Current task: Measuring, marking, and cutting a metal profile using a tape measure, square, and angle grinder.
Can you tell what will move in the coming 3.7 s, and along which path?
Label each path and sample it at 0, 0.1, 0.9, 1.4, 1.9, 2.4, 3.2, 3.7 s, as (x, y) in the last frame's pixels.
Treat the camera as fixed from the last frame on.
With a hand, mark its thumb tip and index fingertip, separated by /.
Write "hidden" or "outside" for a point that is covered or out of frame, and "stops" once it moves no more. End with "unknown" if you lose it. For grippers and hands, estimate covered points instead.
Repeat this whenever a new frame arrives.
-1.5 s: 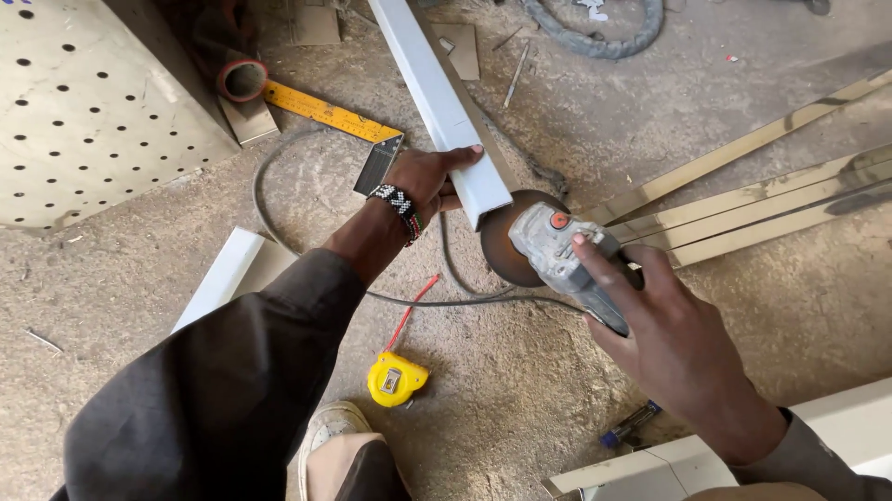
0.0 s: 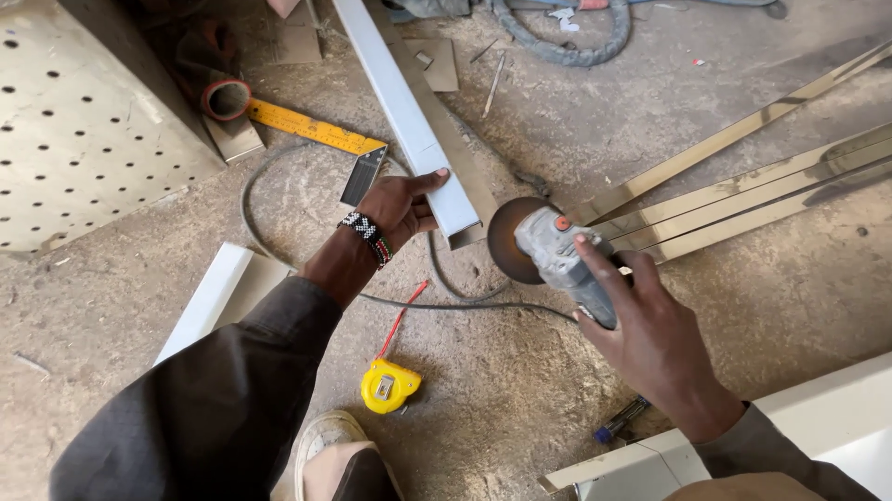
grey angle grinder: (562, 255) (576, 257) (517, 205) (476, 213) (168, 42) outside outside outside
long white metal profile: (410, 106) (408, 112) (397, 131) (397, 131) (397, 131) (397, 131) (397, 131) (382, 114)
left hand: (445, 177)/(447, 178) (432, 187)/(432, 189) (552, 260)/(536, 266) (507, 278)/(483, 288) (232, 191)/(221, 170) outside unknown
right hand: (585, 322)/(588, 237) (592, 321)/(598, 238) (530, 269)/(532, 227) (499, 316)/(501, 282) (490, 325)/(474, 320) (494, 324)/(475, 323) (409, 261)/(408, 254) (386, 221)/(388, 197)

